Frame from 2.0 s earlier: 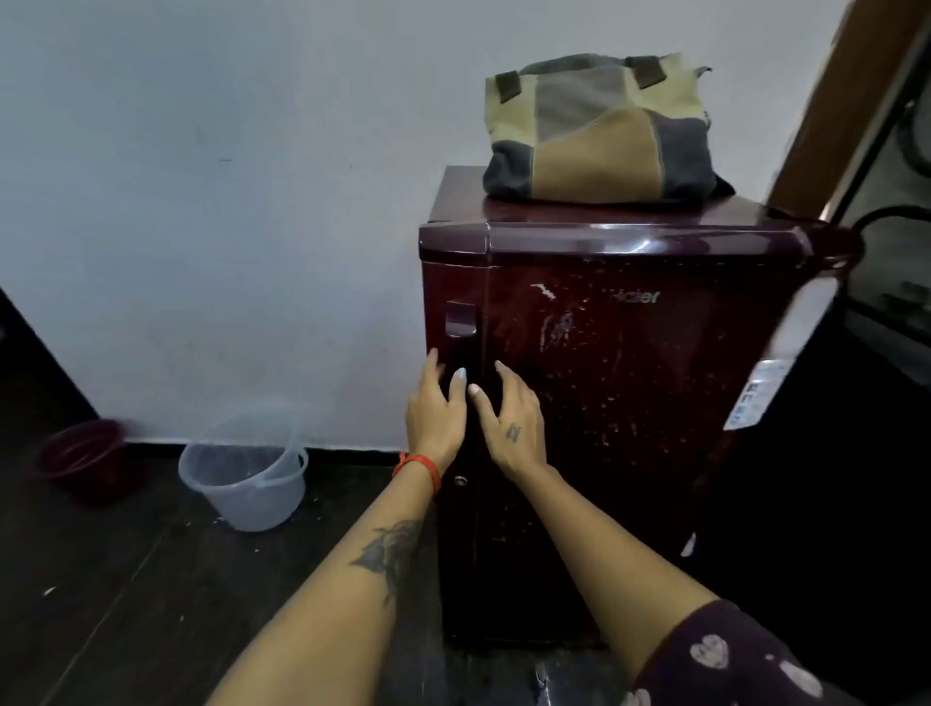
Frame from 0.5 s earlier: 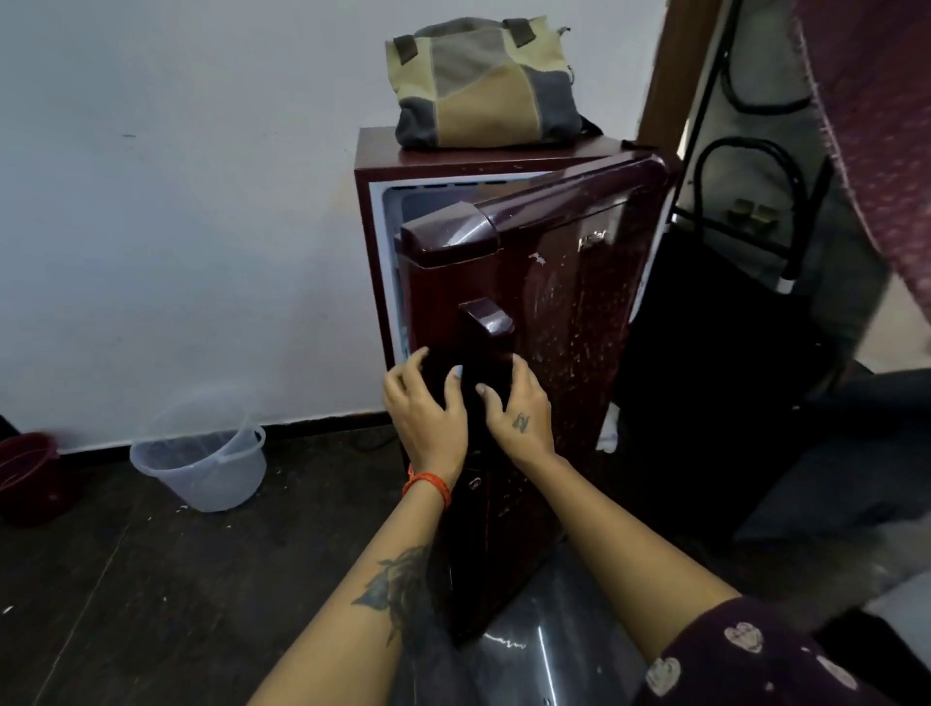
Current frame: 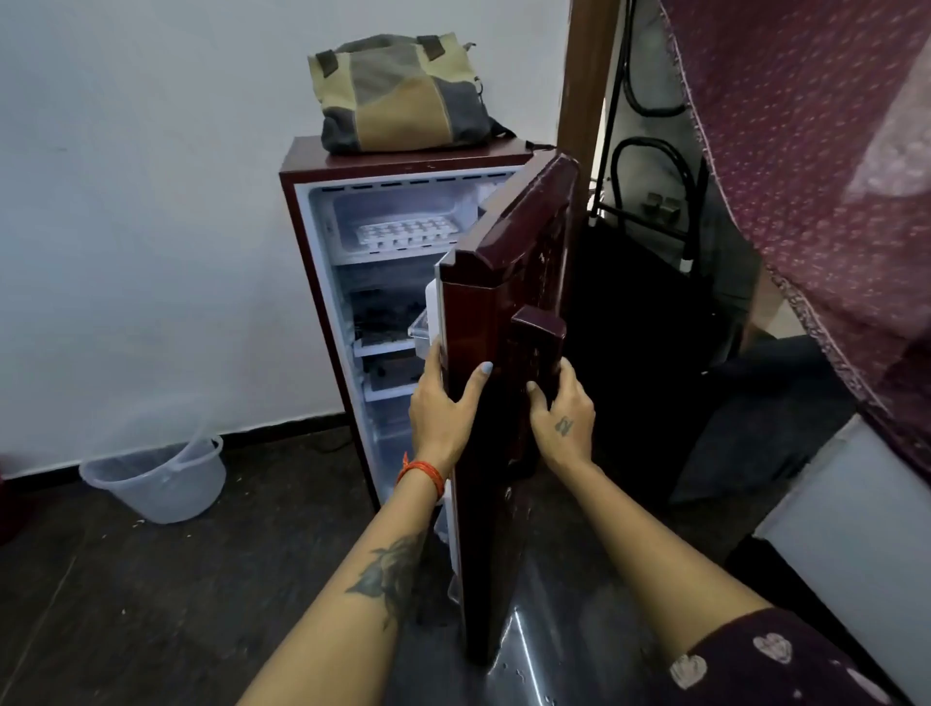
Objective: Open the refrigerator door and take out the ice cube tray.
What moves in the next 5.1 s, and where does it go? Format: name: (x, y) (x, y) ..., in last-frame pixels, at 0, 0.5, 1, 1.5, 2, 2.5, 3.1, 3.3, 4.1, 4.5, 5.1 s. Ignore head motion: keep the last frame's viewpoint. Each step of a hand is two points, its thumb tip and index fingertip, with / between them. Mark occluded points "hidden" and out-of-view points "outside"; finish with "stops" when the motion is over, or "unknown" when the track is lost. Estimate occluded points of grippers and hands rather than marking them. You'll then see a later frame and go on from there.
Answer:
maroon refrigerator door: (509, 371) (606, 388) (653, 381) (669, 369) (655, 358) stops
white ice cube tray: (409, 233) (409, 233) (409, 233) (409, 233) (409, 233) (409, 233) (409, 233) (409, 233) (408, 228) (411, 232) (418, 286)
left hand: (486, 363)/(442, 333) (632, 392)/(611, 367) (709, 391)/(690, 371) (607, 385)/(580, 369) (459, 335)/(429, 327) (403, 290)/(381, 288) (387, 238)/(366, 238) (381, 236)/(357, 239) (367, 245)/(364, 247) (367, 255)/(369, 253) (360, 314)/(365, 300)
right hand: (532, 382)/(556, 357) (656, 418)/(675, 384) (751, 395)/(800, 362) (650, 395)/(657, 383) (490, 338)/(516, 327) (429, 296)/(453, 291) (437, 228)/(455, 227) (444, 219)/(461, 218) (446, 227)/(460, 228) (452, 230)/(462, 228) (463, 295)/(476, 291)

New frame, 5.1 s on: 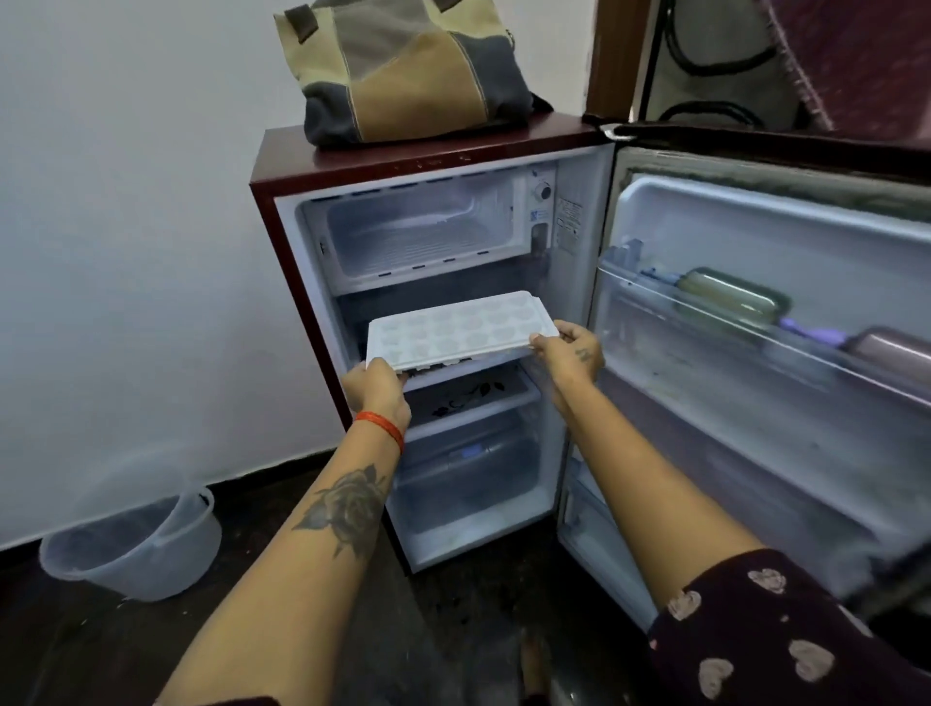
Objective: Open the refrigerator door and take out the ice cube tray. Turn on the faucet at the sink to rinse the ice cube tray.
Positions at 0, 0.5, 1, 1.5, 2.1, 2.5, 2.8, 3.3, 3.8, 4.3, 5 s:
white ice cube tray: (460, 329) (567, 454) (901, 701) outside hidden hidden hidden hidden hidden hidden hidden
left hand: (383, 377)/(388, 355) (458, 484)/(467, 459) (681, 638)/(686, 602) outside unknown
right hand: (525, 338)/(540, 328) (685, 497)/(701, 493) outside unknown

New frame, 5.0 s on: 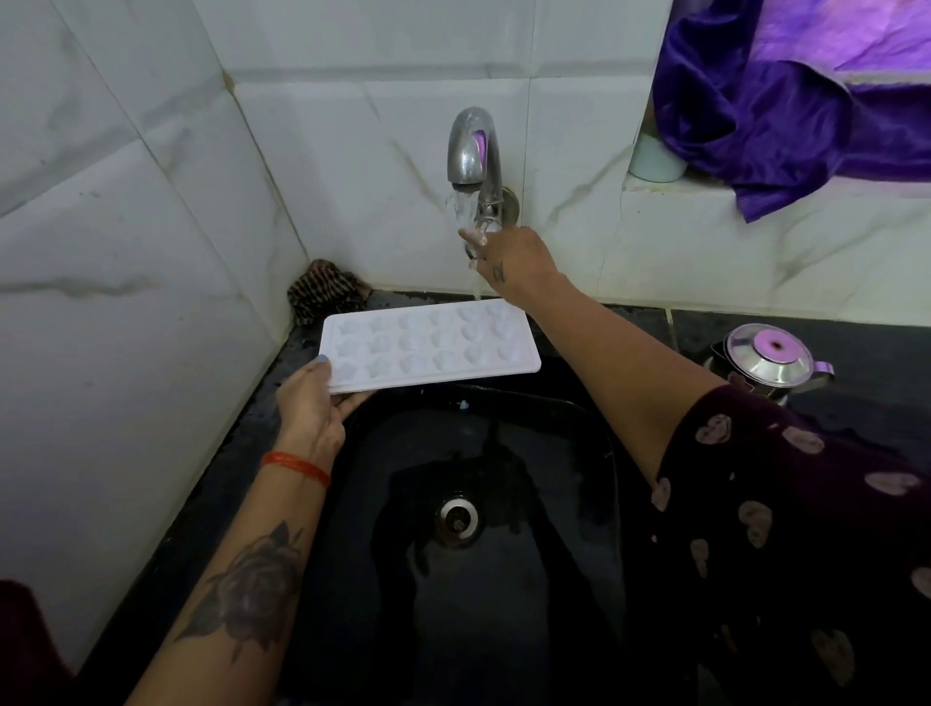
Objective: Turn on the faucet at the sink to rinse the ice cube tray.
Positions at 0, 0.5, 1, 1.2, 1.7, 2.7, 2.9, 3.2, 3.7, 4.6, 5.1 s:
white ice cube tray: (429, 345) (437, 364) (446, 382) (429, 382) (419, 388) (542, 372) (552, 376) (545, 378) (511, 372) (445, 376) (446, 384)
left hand: (334, 359)/(340, 357) (343, 378)/(348, 372) (348, 399)/(353, 391) (332, 402)/(336, 394) (321, 408)/(324, 403) (438, 394)/(446, 381) (451, 396)/(459, 382) (444, 395)/(457, 385) (410, 380)/(417, 371) (344, 387)/(350, 380) (347, 389)/(355, 384)
right hand: (479, 254)/(470, 235) (505, 308)/(518, 284) (535, 373)/(541, 369) (517, 373)/(524, 364) (508, 379)/(517, 375) (639, 371)/(642, 365) (648, 377)/(646, 372) (639, 377)/(637, 365) (608, 367)/(616, 346) (494, 288)/(513, 235) (472, 254)/(473, 242)

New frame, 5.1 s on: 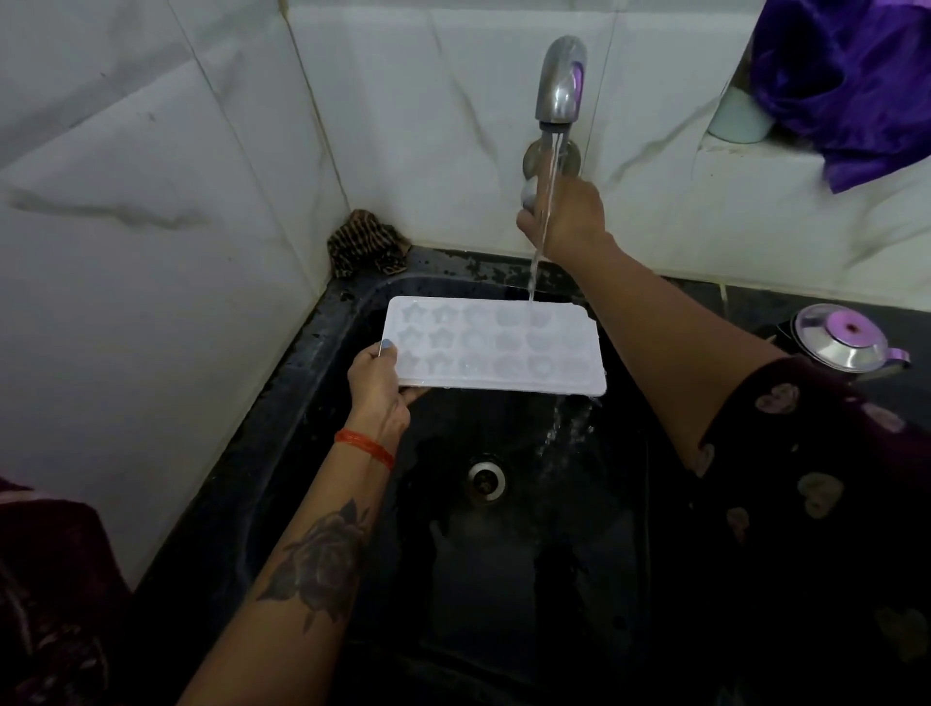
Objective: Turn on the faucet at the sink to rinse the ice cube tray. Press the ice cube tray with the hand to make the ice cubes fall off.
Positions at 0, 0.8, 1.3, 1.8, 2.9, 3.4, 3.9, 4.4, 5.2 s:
white ice cube tray: (492, 345) (500, 361) (519, 419) (518, 462) (510, 464) (507, 463) (507, 466) (510, 466) (518, 459)
left hand: (392, 343)/(399, 339) (393, 363)/(400, 355) (402, 392)/(428, 407) (403, 424)/(422, 444) (398, 422)/(417, 447) (394, 421)/(413, 448) (395, 422)/(414, 446) (405, 419)/(420, 447) (417, 416)/(430, 446)
right hand: (531, 210)/(531, 197) (599, 353)/(605, 324) (623, 415)/(615, 370) (591, 453)/(603, 423) (593, 460)/(587, 422) (580, 456)/(582, 423) (589, 459)/(578, 418) (588, 460)/(584, 417) (560, 450)/(560, 420)

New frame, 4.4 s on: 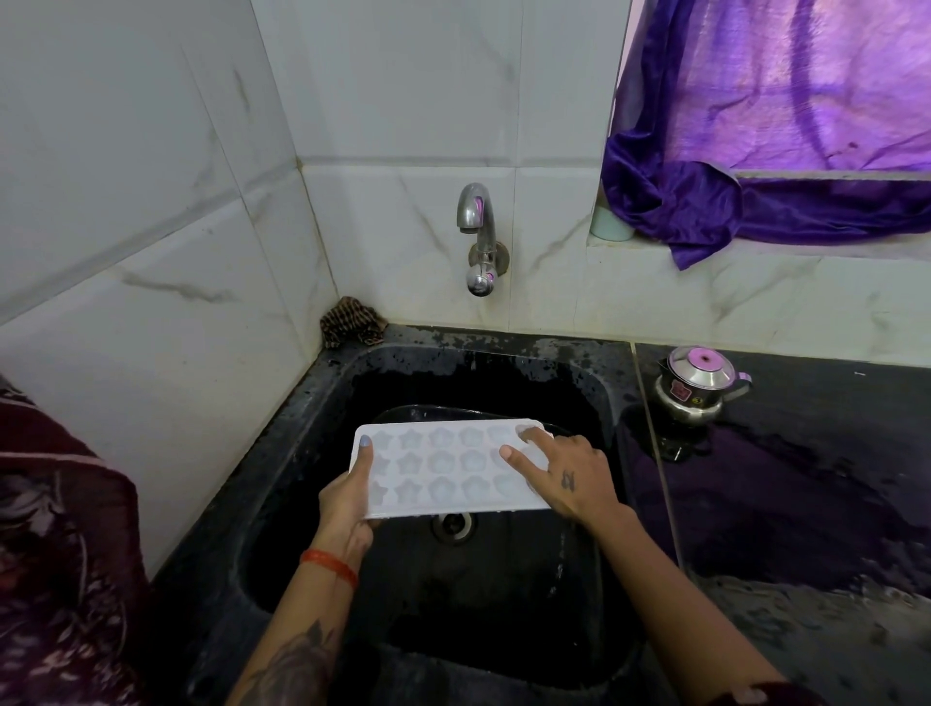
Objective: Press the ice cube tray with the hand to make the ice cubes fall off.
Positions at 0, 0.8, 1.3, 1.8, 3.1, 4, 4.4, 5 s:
right hand: (509, 447)/(517, 433) (492, 447)/(498, 435) (495, 449)/(498, 434) (495, 449)/(503, 437) (498, 451)/(503, 437) (468, 457)/(476, 442) stops

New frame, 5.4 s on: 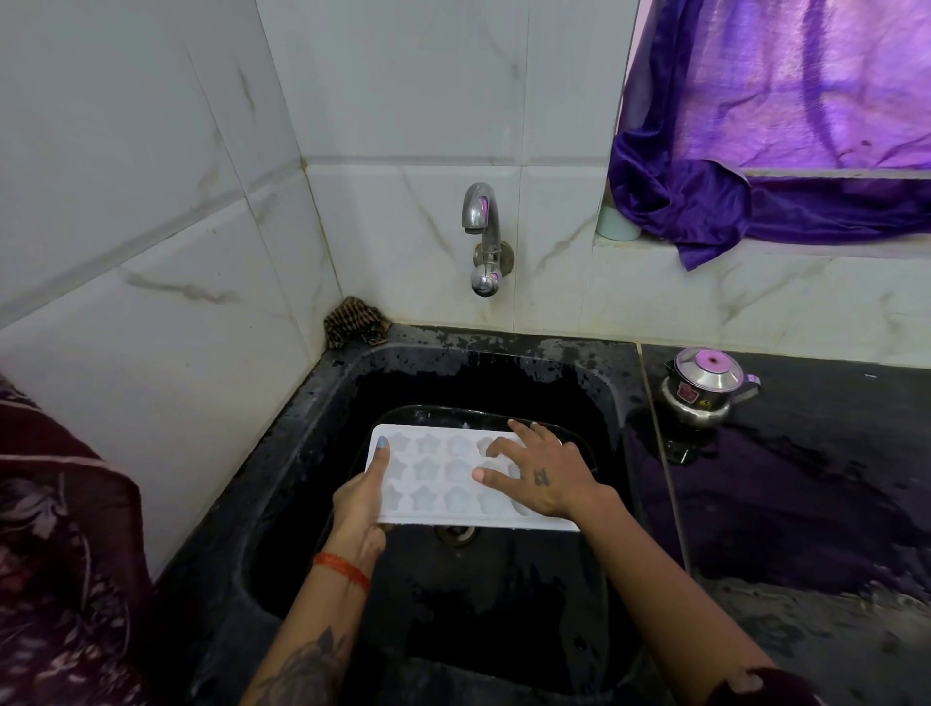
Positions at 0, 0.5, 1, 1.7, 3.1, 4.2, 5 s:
white ice cube tray: (474, 476) (475, 480) (479, 474) (483, 477) (484, 484) (492, 476) (501, 477)
left hand: (395, 439)/(405, 465) (395, 443)/(405, 469) (397, 439)/(410, 464) (404, 438)/(417, 464) (403, 445)/(419, 472) (402, 437)/(422, 464) (411, 434)/(430, 462)
right hand: (477, 471)/(484, 451) (478, 471)/(477, 453) (458, 471)/(463, 440) (455, 469)/(466, 446) (461, 476)/(468, 459) (434, 467)/(441, 440) (431, 466)/(433, 444)

